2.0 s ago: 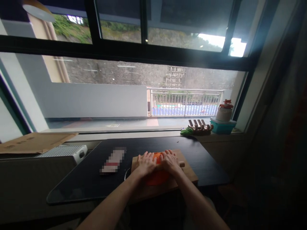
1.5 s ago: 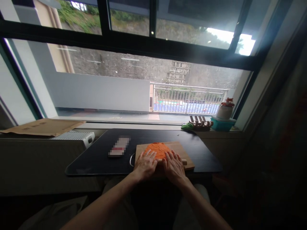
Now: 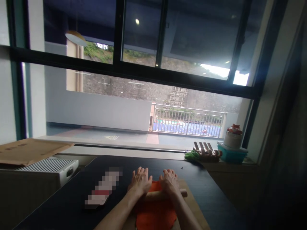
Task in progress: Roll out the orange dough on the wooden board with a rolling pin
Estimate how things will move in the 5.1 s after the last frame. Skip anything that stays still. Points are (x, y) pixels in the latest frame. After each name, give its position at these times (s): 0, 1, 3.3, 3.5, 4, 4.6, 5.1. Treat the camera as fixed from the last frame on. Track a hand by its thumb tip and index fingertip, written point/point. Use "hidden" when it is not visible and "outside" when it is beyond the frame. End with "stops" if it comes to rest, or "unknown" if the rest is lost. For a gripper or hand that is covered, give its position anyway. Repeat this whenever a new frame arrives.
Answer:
wooden rolling pin: (160, 194) (161, 196) (167, 199) (169, 193) (166, 204) (167, 195) (167, 192)
left hand: (151, 176)/(147, 169) (152, 181)/(149, 174) (171, 182)/(170, 175) (174, 176)/(170, 169) (167, 190)/(167, 184) (170, 178)/(166, 172) (170, 174)/(165, 169)

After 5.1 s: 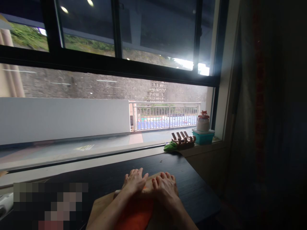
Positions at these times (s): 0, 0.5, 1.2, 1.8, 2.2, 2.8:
left hand: (146, 174)/(142, 170) (146, 183)/(143, 177) (144, 172)/(140, 171) (148, 183)/(142, 178) (143, 172)/(140, 169) (147, 185)/(142, 180)
right hand: (155, 178)/(156, 182) (155, 186)/(155, 181) (153, 174)/(154, 174) (156, 185)/(156, 184) (153, 173)/(154, 175) (156, 187)/(156, 182)

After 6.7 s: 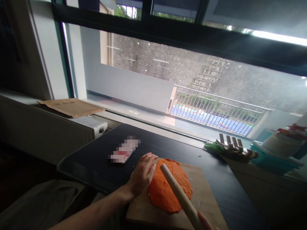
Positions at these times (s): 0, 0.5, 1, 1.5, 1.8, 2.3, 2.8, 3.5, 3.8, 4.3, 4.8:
wooden rolling pin: hidden hidden (201, 191) (180, 146) (184, 149) (181, 154) (204, 165) (205, 160) (207, 159) (212, 166) (203, 165)
left hand: (154, 164)/(159, 158) (160, 187)/(169, 188) (155, 182)/(163, 176) (153, 196)/(159, 188) (153, 195)/(159, 185) stops

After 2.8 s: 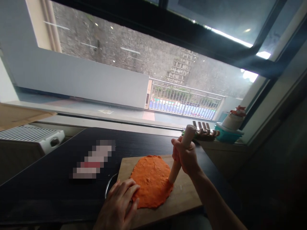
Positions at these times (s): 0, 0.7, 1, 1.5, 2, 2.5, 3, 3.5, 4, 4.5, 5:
wooden rolling pin: (181, 155) (181, 150) (183, 148) (187, 154) (180, 155) (168, 142) (168, 145) (165, 169) (157, 173) (156, 173) (153, 163)
left hand: (135, 199)/(139, 187) (137, 199)/(140, 187) (137, 199)/(141, 186) (136, 199)/(140, 186) (137, 199)/(140, 186) (134, 200)/(139, 188) (134, 189)/(137, 173) (145, 179)/(147, 179) (141, 174)/(144, 172) (147, 163)/(145, 154) (154, 148)/(150, 143)
right hand: (172, 138)/(181, 147) (171, 138)/(178, 146) (171, 137)/(179, 144) (180, 139)/(189, 148) (172, 138)/(180, 146) (160, 130)/(166, 137) (163, 127)/(169, 136) (183, 150)/(184, 156) (171, 159)/(169, 160) (164, 166)/(166, 157) (164, 150)/(164, 150)

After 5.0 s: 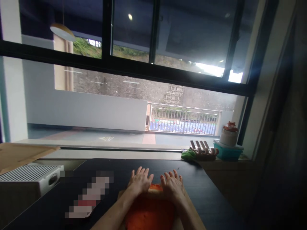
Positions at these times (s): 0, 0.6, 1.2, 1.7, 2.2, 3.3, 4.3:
wooden rolling pin: (153, 194) (154, 195) (156, 197) (155, 190) (154, 188) (153, 187) (156, 192)
left hand: (153, 175)/(149, 170) (152, 181)/(149, 177) (152, 184)/(147, 176) (150, 177)/(148, 177) (149, 174)/(147, 176) (147, 178)/(146, 172) (151, 174)/(146, 176)
right hand: (163, 176)/(164, 176) (162, 180)/(163, 177) (160, 184)/(161, 188) (161, 174)/(162, 182) (160, 172)/(161, 181) (160, 175)/(160, 182) (164, 185)/(162, 183)

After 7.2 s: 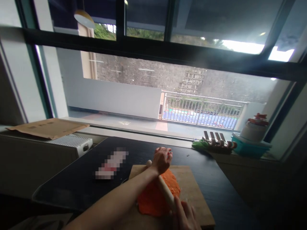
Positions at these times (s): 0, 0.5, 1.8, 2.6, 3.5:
wooden rolling pin: (164, 190) (170, 187) (177, 181) (177, 183) (173, 187)
left hand: (172, 153)/(173, 151) (173, 168)/(174, 164) (187, 159)/(184, 156) (186, 161)/(183, 156) (180, 164)/(177, 159)

